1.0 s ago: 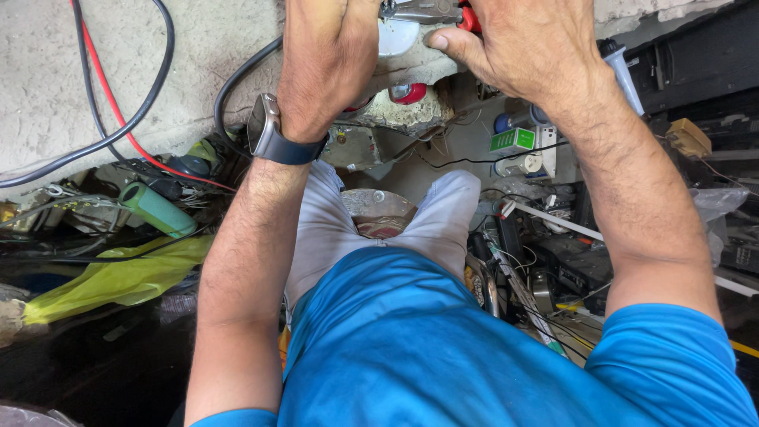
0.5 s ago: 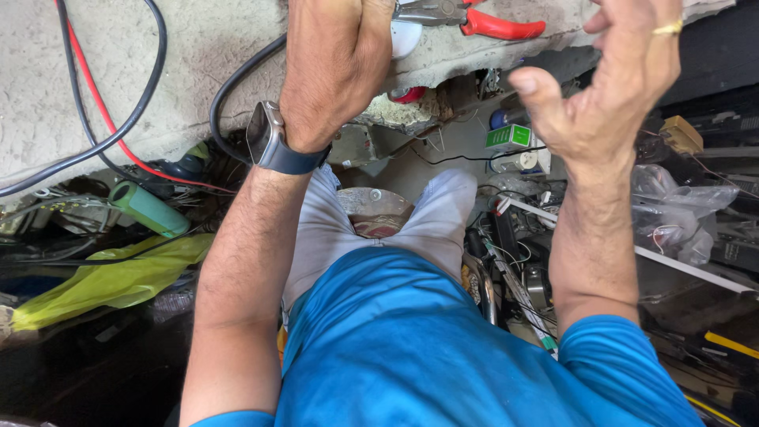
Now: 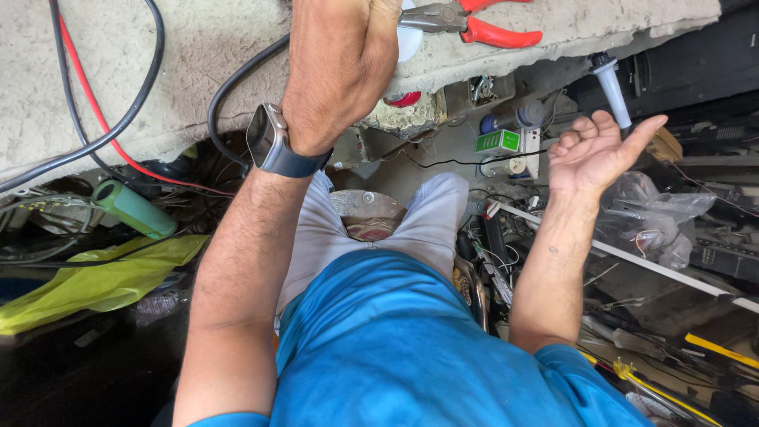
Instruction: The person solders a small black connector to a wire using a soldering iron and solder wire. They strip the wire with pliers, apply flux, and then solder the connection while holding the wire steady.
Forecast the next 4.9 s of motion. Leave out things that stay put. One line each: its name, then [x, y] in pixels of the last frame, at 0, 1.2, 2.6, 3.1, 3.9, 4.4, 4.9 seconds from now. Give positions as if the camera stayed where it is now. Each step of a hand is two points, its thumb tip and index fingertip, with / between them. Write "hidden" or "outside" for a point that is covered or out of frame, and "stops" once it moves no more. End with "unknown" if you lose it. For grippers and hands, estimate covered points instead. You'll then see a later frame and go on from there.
soldering iron with grey-blue handle: [602, 62] [656, 100] [572, 69] [553, 67] [575, 51] [581, 42] [566, 49]
left hand: outside/[384, 0] outside/[375, 11] outside/[374, 15] outside/[369, 19] outside outside outside
right hand: [675, 123]/[601, 120] [720, 124]/[672, 119] [589, 96]/[600, 77] [589, 77]/[589, 66] [595, 67]/[568, 80] [605, 54]/[583, 60] [593, 56]/[587, 49]

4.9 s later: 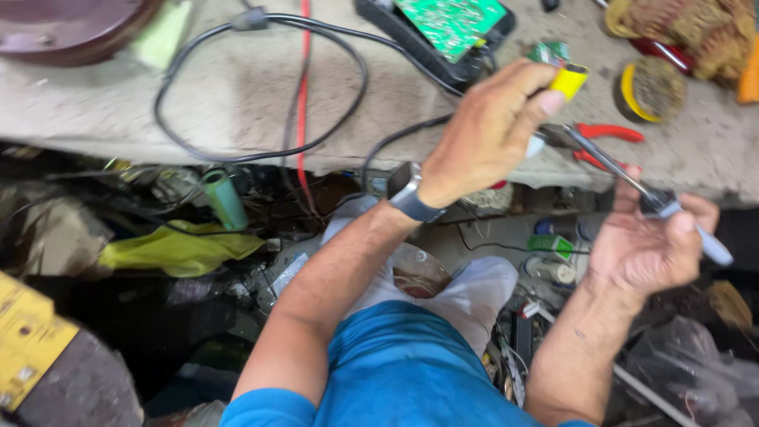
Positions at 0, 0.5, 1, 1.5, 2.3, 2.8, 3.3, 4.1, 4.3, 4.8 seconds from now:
soldering iron with grey-blue handle: [658, 203] [640, 212] [641, 215] [640, 214] stops
small yellow solder wire spool: [568, 82] [561, 90] [564, 113] hidden hidden hidden hidden hidden hidden hidden
left hand: [555, 101]/[557, 77] [555, 104]/[543, 100] [552, 111]/[535, 117] [551, 113]/[510, 136] [551, 114]/[511, 136] [549, 114]/[510, 139] [549, 116]/[515, 134] [550, 114]/[506, 137] [554, 115]/[506, 138] [552, 119]/[523, 137]
right hand: [688, 219]/[682, 211] [672, 234]/[679, 222] [672, 233]/[678, 224] [673, 229]/[681, 220] stops

